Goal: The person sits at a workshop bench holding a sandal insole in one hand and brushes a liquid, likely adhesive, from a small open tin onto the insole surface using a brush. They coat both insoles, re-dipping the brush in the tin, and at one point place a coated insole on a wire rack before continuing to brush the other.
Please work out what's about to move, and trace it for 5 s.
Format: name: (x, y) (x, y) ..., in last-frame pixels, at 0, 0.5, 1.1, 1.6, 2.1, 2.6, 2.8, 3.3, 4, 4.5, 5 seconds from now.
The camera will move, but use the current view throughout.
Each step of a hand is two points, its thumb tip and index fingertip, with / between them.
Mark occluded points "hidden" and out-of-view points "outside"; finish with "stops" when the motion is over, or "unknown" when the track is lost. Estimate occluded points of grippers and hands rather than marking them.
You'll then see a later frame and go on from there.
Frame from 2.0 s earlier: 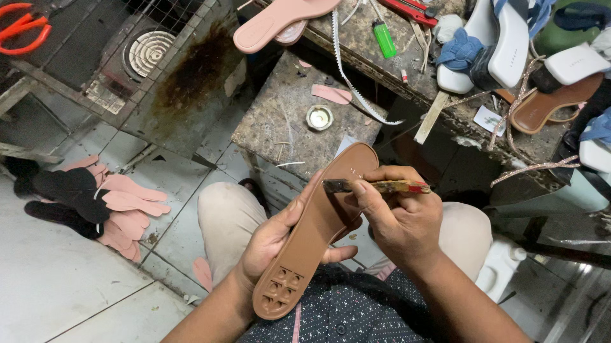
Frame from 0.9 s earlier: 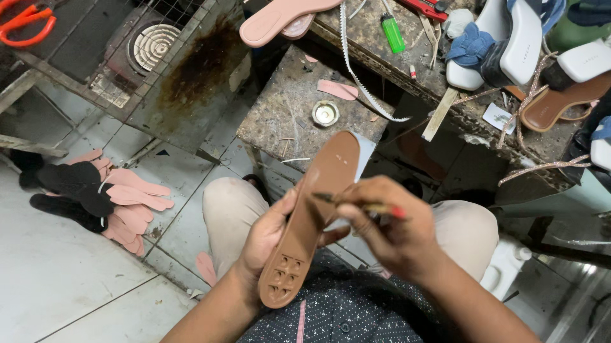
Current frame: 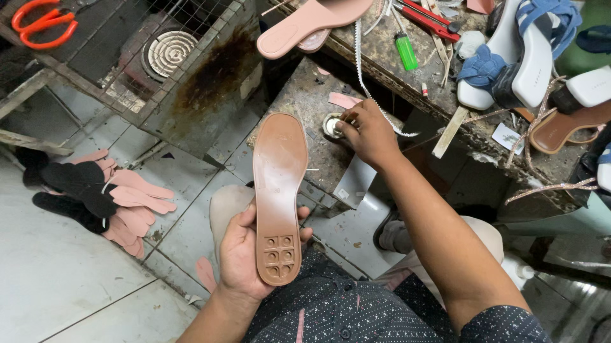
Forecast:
brown sandal sole: (278, 198) (278, 188) (336, 211) (338, 221) (338, 223) (338, 222) (338, 220) (338, 216) stops
small brush with red-tipped wooden handle: (347, 121) (369, 120) (393, 183) (396, 202) (402, 195) (395, 200) (391, 205) (384, 218) (402, 203) (392, 214) (389, 214)
left hand: (250, 204)/(283, 187) (251, 205)/(283, 184) (304, 223)/(330, 185) (306, 231)/(334, 194) (306, 226)/(337, 195) (308, 221)/(339, 191) (310, 220)/(339, 190) (310, 217)/(339, 185) stops
right hand: (339, 126)/(345, 121) (360, 122)/(365, 127) (379, 189)/(380, 175) (380, 200)/(387, 188) (380, 195)/(392, 183) (371, 202)/(383, 189) (368, 207)/(381, 193) (359, 224)/(371, 207) (381, 207)/(387, 196) (370, 217)/(380, 203) (369, 217)/(376, 204)

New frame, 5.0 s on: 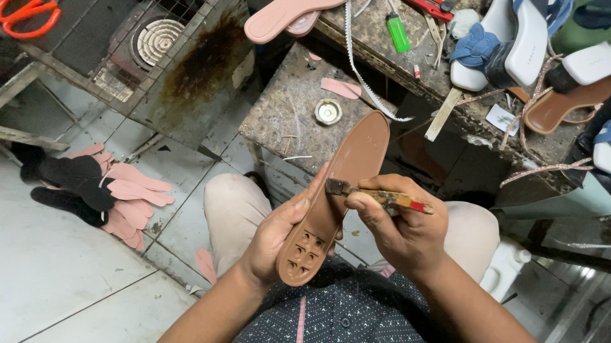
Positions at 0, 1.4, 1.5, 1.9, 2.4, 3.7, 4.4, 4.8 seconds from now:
brown sandal sole: (332, 198) (256, 172) (255, 173) (256, 175) (280, 162) (329, 175) stops
small brush with red-tipped wooden handle: (379, 196) (345, 118) (344, 118) (348, 115) (385, 124) (358, 210) (374, 221) (336, 234)
left hand: (303, 201)/(330, 169) (222, 200)/(253, 176) (221, 200)/(254, 177) (222, 200)/(246, 163) (242, 175)/(270, 146) (287, 185)/(320, 158) (289, 184)/(323, 154) (286, 189)/(319, 161)
right hand: (359, 200)/(367, 187) (343, 125)/(341, 114) (342, 126)/(340, 114) (342, 122)/(341, 111) (380, 128)/(375, 118) (341, 213)/(343, 196) (351, 214)/(339, 192) (331, 235)/(308, 198)

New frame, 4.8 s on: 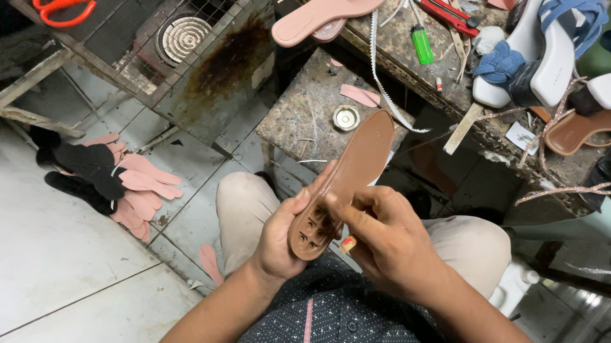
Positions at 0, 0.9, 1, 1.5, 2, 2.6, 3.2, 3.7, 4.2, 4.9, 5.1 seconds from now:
brown sandal sole: (343, 184) (321, 185) (323, 184) (341, 192) (360, 193) (329, 209) (325, 209) (350, 207) (355, 199) stops
small brush with red-tipped wooden handle: (350, 240) (393, 172) (387, 178) (387, 192) (380, 230) (366, 117) (363, 117) (402, 192) (371, 232) (371, 229) (373, 227)
left hand: (302, 191)/(336, 166) (311, 223)/(276, 166) (313, 224)/(280, 166) (314, 232)/(311, 182) (326, 240)/(323, 183) (302, 238)/(293, 183) (293, 235)/(288, 180) (319, 230)/(316, 172) (334, 236)/(335, 175) stops
right hand: (344, 241)/(326, 203) (390, 172)/(382, 164) (374, 182)/(371, 170) (367, 193)/(373, 185) (351, 232)/(360, 214) (357, 120)/(361, 113) (355, 123)/(360, 117) (386, 201)/(384, 187) (351, 236)/(353, 214) (347, 220)/(354, 206) (350, 217)/(359, 204)

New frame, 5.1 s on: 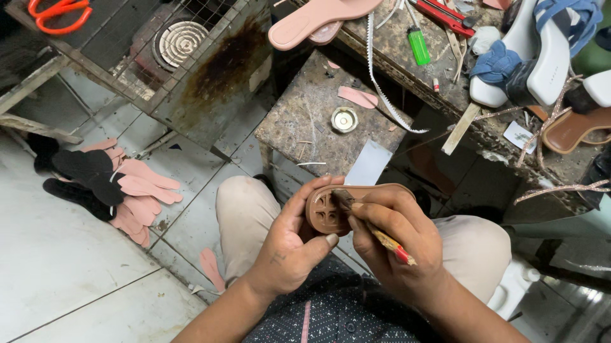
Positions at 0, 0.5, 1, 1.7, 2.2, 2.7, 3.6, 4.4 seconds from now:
brown sandal sole: (357, 201) (339, 208) (339, 209) (266, 226) (230, 258) (246, 259) (259, 263) (259, 265)
small brush with red-tipped wooden handle: (373, 230) (370, 237) (374, 244) (369, 120) (357, 116) (394, 145) (363, 225) (366, 217)
left hand: (335, 237)/(330, 178) (334, 244)/(336, 178) (333, 245)/(337, 179) (226, 177)/(262, 169) (247, 184)/(281, 192) (280, 178)/(314, 186) (296, 190)/(327, 177) (295, 190)/(327, 181)
right hand: (350, 220)/(359, 207) (346, 231)/(352, 214) (351, 238)/(354, 222) (360, 125)/(362, 117) (348, 120)/(354, 114) (384, 153)/(381, 143) (343, 221)/(344, 202) (346, 210)/(350, 195)

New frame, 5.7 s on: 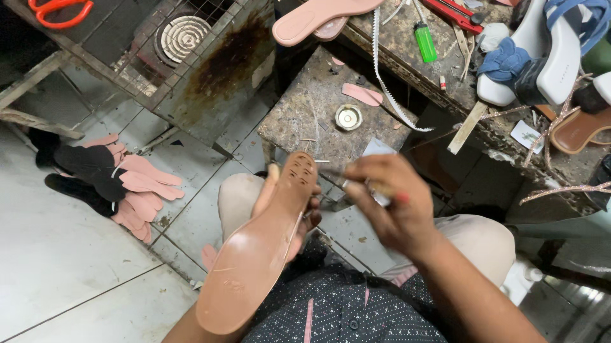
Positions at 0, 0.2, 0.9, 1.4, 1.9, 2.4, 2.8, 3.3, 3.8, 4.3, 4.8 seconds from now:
brown sandal sole: (265, 240) (272, 220) (269, 212) (296, 224) (298, 226) (299, 225) (300, 223) (305, 219) (308, 217) (308, 214) (299, 205)
small brush with red-tipped wooden handle: (368, 185) (378, 114) (370, 119) (378, 197) (375, 197) (374, 202) (372, 214) (361, 212) (377, 186) (359, 214) (377, 173)
left hand: (268, 167)/(309, 172) (257, 179)/(296, 169) (241, 189)/(280, 162) (268, 196)/(321, 169) (274, 202)/(329, 174) (279, 200)/(329, 174) (279, 199)/(326, 172) (286, 197)/(326, 165) (290, 201)/(335, 167) (292, 196)/(330, 162) (276, 185)/(312, 162)
right hand: (348, 189)/(351, 175) (367, 119)/(371, 111) (361, 122)/(366, 115) (364, 206)/(363, 187) (357, 201)/(358, 184) (355, 206)/(353, 188) (347, 216)/(351, 201) (342, 212)/(345, 199) (357, 185)/(362, 171) (340, 214)/(343, 196) (360, 177)/(360, 165)

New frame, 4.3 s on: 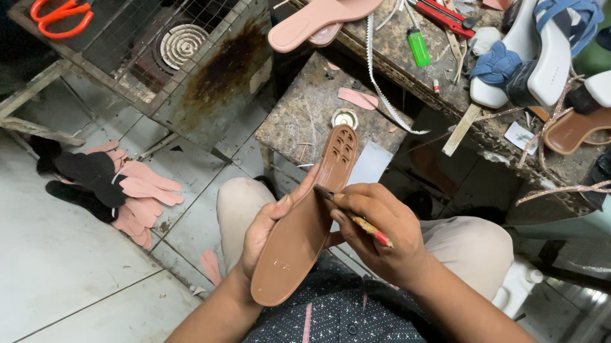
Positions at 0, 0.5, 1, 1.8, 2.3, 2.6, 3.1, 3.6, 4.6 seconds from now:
brown sandal sole: (305, 217) (295, 209) (275, 196) (310, 183) (311, 189) (314, 190) (315, 189) (316, 191) (314, 196)
small brush with red-tipped wooden handle: (354, 216) (372, 175) (358, 120) (366, 164) (354, 191) (362, 181) (349, 200) (361, 188) (363, 202)
left hand: (288, 199)/(326, 165) (272, 188)/(308, 165) (237, 194)/(284, 171) (272, 192)/(310, 156) (277, 196)/(318, 161) (280, 196)/(325, 173) (284, 192)/(316, 159) (281, 196)/(317, 160) (275, 183)/(318, 158)
right hand: (336, 216)/(338, 198) (355, 179)/(355, 168) (348, 125)/(353, 119) (350, 172)/(351, 160) (335, 194)/(339, 180) (340, 183)/(348, 170) (328, 207)/(335, 190) (339, 192)/(348, 176) (340, 209)/(341, 198)

